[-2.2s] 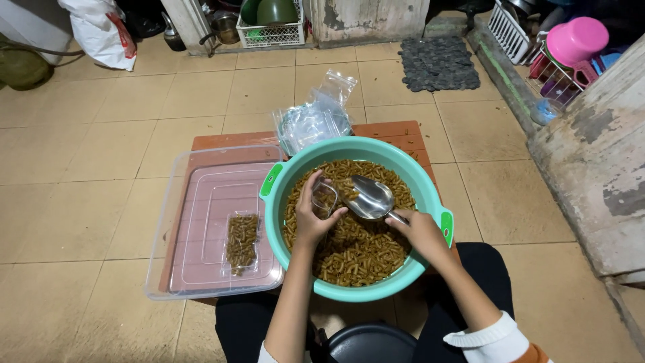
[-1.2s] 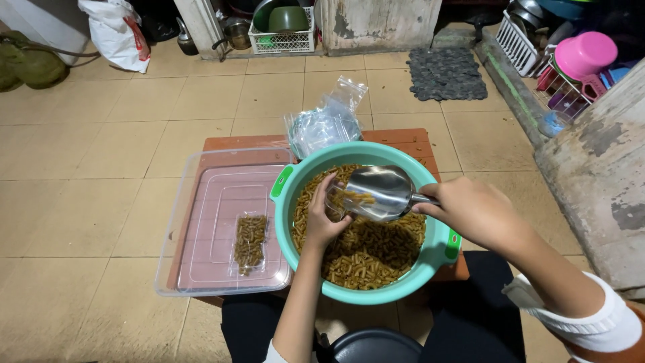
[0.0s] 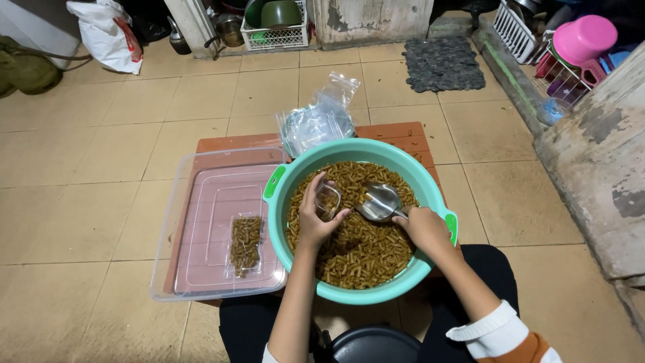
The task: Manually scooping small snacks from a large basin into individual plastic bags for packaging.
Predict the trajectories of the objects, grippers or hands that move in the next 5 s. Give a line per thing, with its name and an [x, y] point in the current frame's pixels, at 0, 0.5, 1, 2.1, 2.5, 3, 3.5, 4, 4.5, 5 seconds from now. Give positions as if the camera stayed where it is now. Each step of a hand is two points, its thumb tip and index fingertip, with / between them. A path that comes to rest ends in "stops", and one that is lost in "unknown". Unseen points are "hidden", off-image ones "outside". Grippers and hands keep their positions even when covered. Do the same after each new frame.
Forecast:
metal scoop: [381, 204] [387, 199] [371, 190] [384, 213] [376, 206] [390, 199] [372, 193] [371, 193] [369, 191] [358, 190]
right hand: [395, 220]/[401, 215] [406, 226]/[408, 219] [409, 210]/[405, 198] [404, 230]/[406, 224] [394, 223]/[396, 218] [422, 225]/[422, 214] [408, 208]/[407, 195] [405, 212]/[410, 198] [409, 211]/[409, 197] [396, 211]/[399, 195]

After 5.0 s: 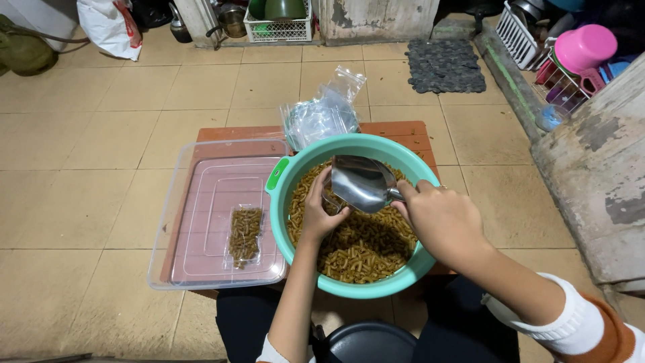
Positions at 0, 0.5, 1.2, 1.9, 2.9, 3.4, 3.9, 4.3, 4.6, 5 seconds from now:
metal scoop: [364, 185] [398, 217] [376, 207] [369, 188] [372, 197] [382, 183] [370, 175] [375, 166] [381, 168] [370, 195]
small clear bag of snacks: [333, 200] [332, 192] [322, 192] [326, 195] [320, 214] [330, 217] [342, 224] [324, 209] [327, 206] [329, 212]
left hand: [350, 207]/[328, 167] [340, 195]/[330, 166] [337, 193]/[315, 163] [346, 209]/[328, 167] [311, 195]/[306, 182] [342, 213]/[334, 187] [355, 237]/[351, 216] [344, 216]/[326, 184] [352, 216]/[325, 180] [354, 213]/[327, 179]
right hand: [402, 207]/[404, 191] [426, 235]/[427, 227] [392, 230]/[391, 225] [405, 200]/[410, 201] [384, 224]/[388, 216] [413, 194]/[416, 187] [417, 180]/[417, 179] [440, 172]/[435, 171] [462, 154]/[452, 153] [414, 172]/[416, 161]

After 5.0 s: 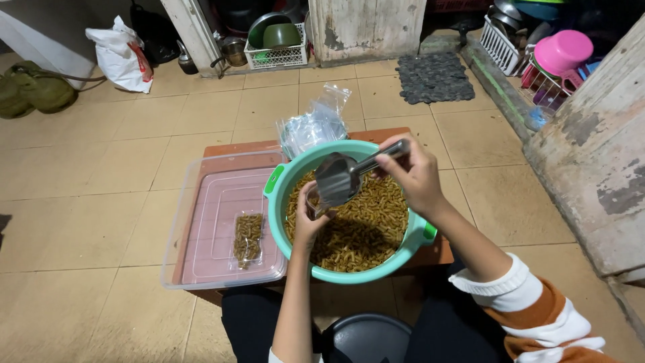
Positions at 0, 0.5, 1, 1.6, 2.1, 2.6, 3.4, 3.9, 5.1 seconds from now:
metal scoop: [342, 177] [372, 178] [355, 175] [346, 169] [342, 166] [364, 185] [358, 186] stops
small clear bag of snacks: [317, 205] [312, 201] [309, 201] [311, 204] [314, 202] [323, 205] [346, 222] [347, 247] [249, 251]
left hand: [339, 203]/[315, 176] [335, 208]/[311, 181] [333, 206]/[309, 182] [334, 206]/[309, 181] [327, 198]/[311, 181] [321, 197]/[321, 193] [337, 211]/[345, 206] [342, 235]/[342, 232] [230, 241]/[234, 239]
right hand: [379, 157]/[381, 148] [407, 176]/[412, 173] [404, 179]/[404, 180] [414, 146]/[411, 144] [389, 160]/[394, 150] [395, 197]/[412, 189] [346, 223]/[346, 204] [349, 229]/[342, 226] [363, 213]/[350, 198]

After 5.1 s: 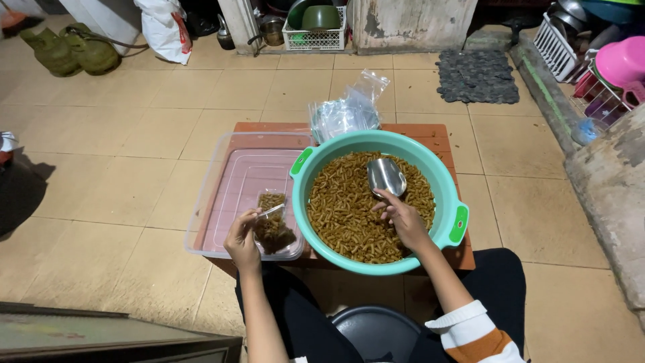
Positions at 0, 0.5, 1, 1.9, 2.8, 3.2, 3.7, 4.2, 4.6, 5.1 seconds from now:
small clear bag of snacks: [271, 228] [266, 217] [275, 240] [271, 236] [271, 236] [271, 236] [271, 236] [271, 236] [271, 236] [281, 242]
small clear bag of snacks: [271, 203] [271, 203] [271, 203] [271, 203] [262, 202] [263, 211] [256, 224] [258, 227] [266, 227] hidden
left hand: [254, 215]/[258, 214] [249, 211]/[253, 208] [264, 232]/[267, 231] [276, 228]/[245, 225] [270, 224]/[250, 221] [259, 226]/[251, 224] [262, 229]/[247, 234] [263, 229]/[252, 232] [279, 218]/[262, 226] [274, 256]/[272, 235]
right hand: [390, 206]/[376, 190] [387, 208]/[374, 194] [384, 209]/[372, 197] [380, 208]/[370, 198] [377, 206]/[369, 199] [376, 205]/[368, 199] [374, 204]/[367, 200] stops

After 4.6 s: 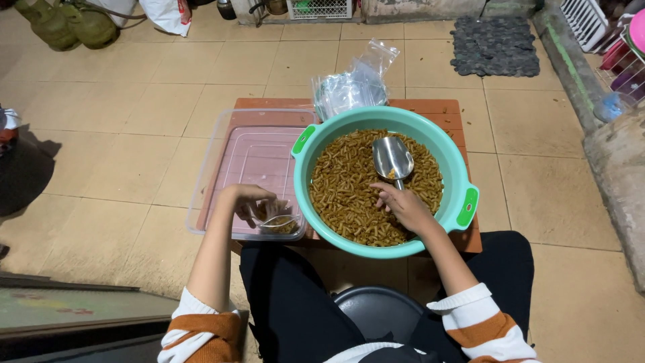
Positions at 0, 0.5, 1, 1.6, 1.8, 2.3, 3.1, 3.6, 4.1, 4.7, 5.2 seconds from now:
empty clear plastic bag: hidden hidden hidden hidden hidden hidden hidden hidden [330, 87] [391, 160] [389, 171]
left hand: [285, 200]/[267, 208] [280, 238]/[277, 217] [274, 218]/[280, 210] [273, 231]/[284, 218] [286, 243]/[287, 221] [299, 236]/[292, 202] [327, 109]/[324, 88] [325, 108]/[326, 94] [343, 91]/[344, 86] [394, 165]/[398, 156] [380, 171]/[386, 181]
right hand: [380, 189]/[373, 185] [381, 191]/[372, 186] [380, 191]/[372, 187] [381, 191]/[372, 187] [380, 193]/[372, 188] [378, 198]/[369, 189] [368, 201]/[361, 195] [368, 201]/[361, 195] [370, 201]/[363, 194] [394, 193]/[397, 149] [380, 200]/[389, 159]

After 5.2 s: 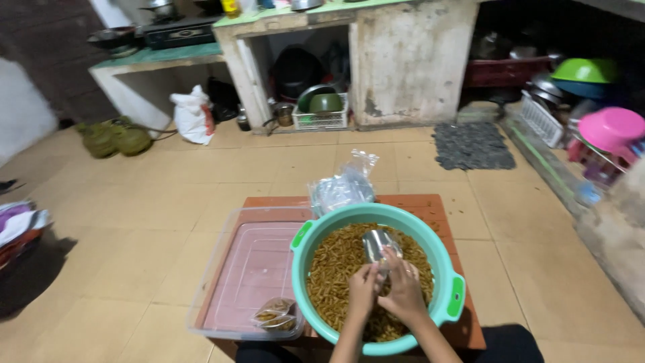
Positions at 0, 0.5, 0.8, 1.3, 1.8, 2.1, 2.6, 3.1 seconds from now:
empty clear plastic bag: [383, 264] [370, 269] [356, 246] [358, 243] [355, 245] [357, 250] [357, 253] [351, 244]
left hand: [376, 264]/[382, 274] [361, 264]/[376, 260] [356, 265]/[368, 252] [380, 270]/[355, 247] [376, 269]/[350, 256] [385, 276]/[350, 241] [382, 285]/[348, 241] [368, 272]/[357, 242]
right hand: [378, 294]/[381, 253] [369, 302]/[358, 272] [365, 306]/[354, 270] [372, 290]/[369, 269] [382, 288]/[375, 271] [375, 288]/[367, 270] [373, 295]/[373, 262] [367, 297]/[380, 254]

